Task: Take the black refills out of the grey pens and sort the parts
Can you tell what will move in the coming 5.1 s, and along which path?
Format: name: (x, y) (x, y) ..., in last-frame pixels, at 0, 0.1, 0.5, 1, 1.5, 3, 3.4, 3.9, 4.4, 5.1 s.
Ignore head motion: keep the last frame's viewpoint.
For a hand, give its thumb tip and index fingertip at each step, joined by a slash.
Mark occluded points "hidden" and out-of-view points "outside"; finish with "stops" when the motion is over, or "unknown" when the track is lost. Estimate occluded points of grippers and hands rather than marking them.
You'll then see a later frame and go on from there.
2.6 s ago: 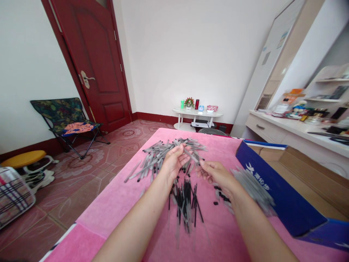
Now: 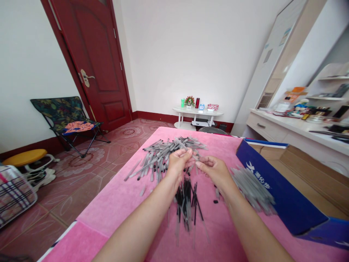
grey pen: (192, 154) (192, 154) (180, 149) (185, 152) (186, 154) (194, 144) (186, 140) (180, 131) (178, 129) (196, 149)
black pen refill: hidden hidden hidden hidden hidden hidden (187, 171) (194, 178) hidden hidden
left hand: (192, 150)/(193, 151) (193, 151)/(193, 151) (183, 147)/(183, 150) (189, 150)/(190, 153) (190, 152)/(191, 154) (200, 149)/(197, 153) (193, 142)/(190, 146) (189, 139)/(187, 145) (188, 139)/(185, 146) (205, 153)/(200, 154)
right hand: (197, 162)/(199, 164) (198, 160)/(199, 166) (204, 164)/(207, 166) (224, 177)/(226, 179) (213, 164)/(216, 168) (197, 170)/(195, 169) (193, 169)/(189, 162) (194, 164)/(193, 161) (210, 152)/(191, 164) (203, 156)/(206, 157)

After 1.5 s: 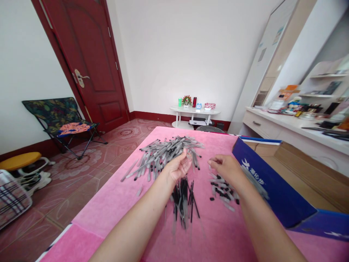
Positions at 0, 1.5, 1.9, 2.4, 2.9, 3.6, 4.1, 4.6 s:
grey pen: (182, 153) (189, 143) (180, 139) (175, 130) (173, 128) (191, 148) (213, 155) (242, 170)
black pen refill: hidden hidden (182, 169) (190, 176) hidden hidden hidden hidden
left hand: (186, 150)/(187, 153) (194, 147)/(192, 151) (188, 141)/(185, 145) (184, 138)/(182, 143) (182, 137)/(180, 145) (200, 151)/(195, 152) (199, 164)/(197, 170) (173, 160)/(170, 156)
right hand: (209, 162)/(211, 166) (192, 168)/(191, 167) (188, 167)/(184, 161) (189, 162)/(188, 160) (205, 150)/(186, 162) (198, 154)/(201, 155) (215, 164)/(217, 166) (239, 162)/(238, 158)

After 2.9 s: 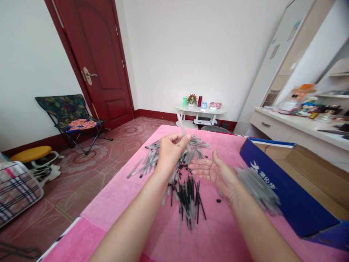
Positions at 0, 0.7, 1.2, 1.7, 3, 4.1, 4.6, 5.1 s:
grey pen: (182, 127) (199, 147) (221, 156) (252, 173) hidden hidden hidden hidden
grey pen: hidden hidden hidden hidden (199, 142) (185, 141) (206, 156) (195, 142)
left hand: (191, 136)/(189, 144) (210, 151)/(204, 152) (207, 164)/(205, 171) (179, 159)/(176, 155) (197, 141)/(200, 140) (188, 139)/(189, 140) (205, 163)/(204, 160) (201, 143)/(203, 143)
right hand: (213, 150)/(194, 162) (207, 154)/(210, 156) (223, 165)/(225, 168) (249, 165)/(248, 160) (201, 158)/(200, 168) (205, 155)/(199, 158) (219, 150)/(218, 153) (214, 150)/(206, 155)

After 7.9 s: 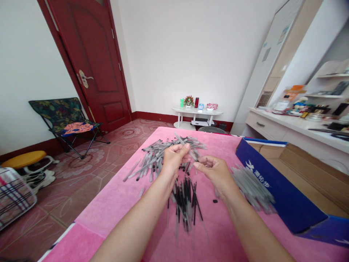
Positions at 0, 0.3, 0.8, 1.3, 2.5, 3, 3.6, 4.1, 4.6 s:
grey pen: (188, 148) (188, 148) (175, 143) (184, 146) (203, 154) hidden hidden hidden hidden
left hand: (190, 145)/(190, 150) (191, 145)/(190, 150) (179, 139)/(178, 145) (190, 145)/(188, 151) (200, 154)/(199, 154) (195, 150)/(194, 152) (195, 148)/(194, 150) (194, 148)/(194, 150) (220, 178)/(220, 168)
right hand: (194, 163)/(196, 165) (195, 162)/(197, 168) (196, 164)/(197, 168) (192, 165)/(195, 170) (208, 164)/(213, 172) unknown

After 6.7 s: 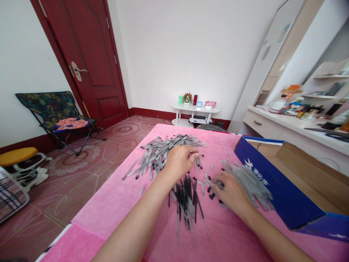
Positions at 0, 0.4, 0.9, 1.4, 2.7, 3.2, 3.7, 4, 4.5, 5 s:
grey pen: hidden hidden hidden hidden hidden hidden (153, 193) (184, 171) (193, 168) (182, 164)
pile of grey and black pen caps: (216, 189) (224, 191) (220, 198) (235, 208) stops
left hand: (198, 155)/(201, 153) (199, 156)/(201, 154) (200, 157)/(201, 156) (199, 156)/(202, 155) (191, 150)/(194, 148) (167, 167)/(166, 169) (151, 190)/(151, 193) (179, 186)/(185, 179) (193, 169)/(198, 167) (184, 161)/(184, 161)
right hand: (214, 182)/(215, 184) (195, 181)/(192, 177) (209, 185)/(207, 184) (218, 174)/(215, 172) (225, 174)/(225, 167) (179, 190)/(172, 189) (161, 203)/(156, 207) (197, 177)/(197, 174) (196, 179)/(194, 192) (195, 187)/(196, 189)

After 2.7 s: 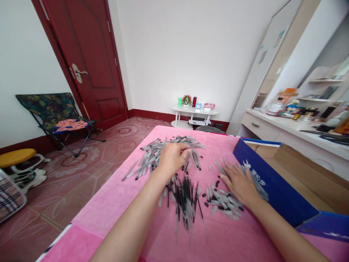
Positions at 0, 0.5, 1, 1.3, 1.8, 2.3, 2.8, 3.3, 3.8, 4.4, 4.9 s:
grey pen: hidden hidden (152, 194) (183, 171) (191, 169) (181, 165) (198, 173) (192, 164) (182, 170) stops
left hand: (190, 151)/(192, 149) (166, 168)/(165, 170) (151, 191)/(150, 194) (178, 186)/(184, 180) (192, 169)/(196, 168) (182, 162)/(182, 162) (199, 188)/(199, 188) (192, 174)/(196, 163) (188, 172)/(192, 172) (186, 171)/(189, 172) (186, 171)/(189, 172)
right hand: (223, 175)/(223, 168) (178, 190)/(171, 190) (161, 203)/(155, 207) (195, 178)/(195, 174) (194, 180)/(192, 192) (193, 187)/(195, 189) (216, 165)/(209, 166) (209, 170)/(209, 173) (200, 179)/(201, 192) (200, 177)/(195, 190) (195, 183)/(197, 190)

